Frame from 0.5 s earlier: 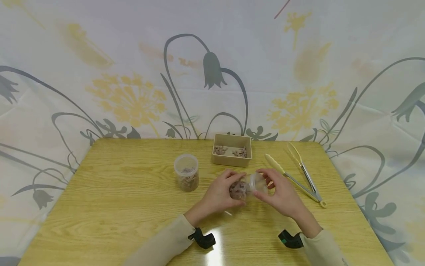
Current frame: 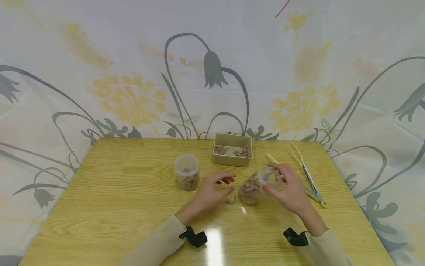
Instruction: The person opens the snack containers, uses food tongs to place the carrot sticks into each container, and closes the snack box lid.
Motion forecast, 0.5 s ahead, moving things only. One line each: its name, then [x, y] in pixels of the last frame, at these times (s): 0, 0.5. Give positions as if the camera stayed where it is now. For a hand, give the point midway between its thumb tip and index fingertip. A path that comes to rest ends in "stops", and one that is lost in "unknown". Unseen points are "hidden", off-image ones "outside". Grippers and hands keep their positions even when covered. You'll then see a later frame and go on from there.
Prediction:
left hand: [237, 181] [216, 187]

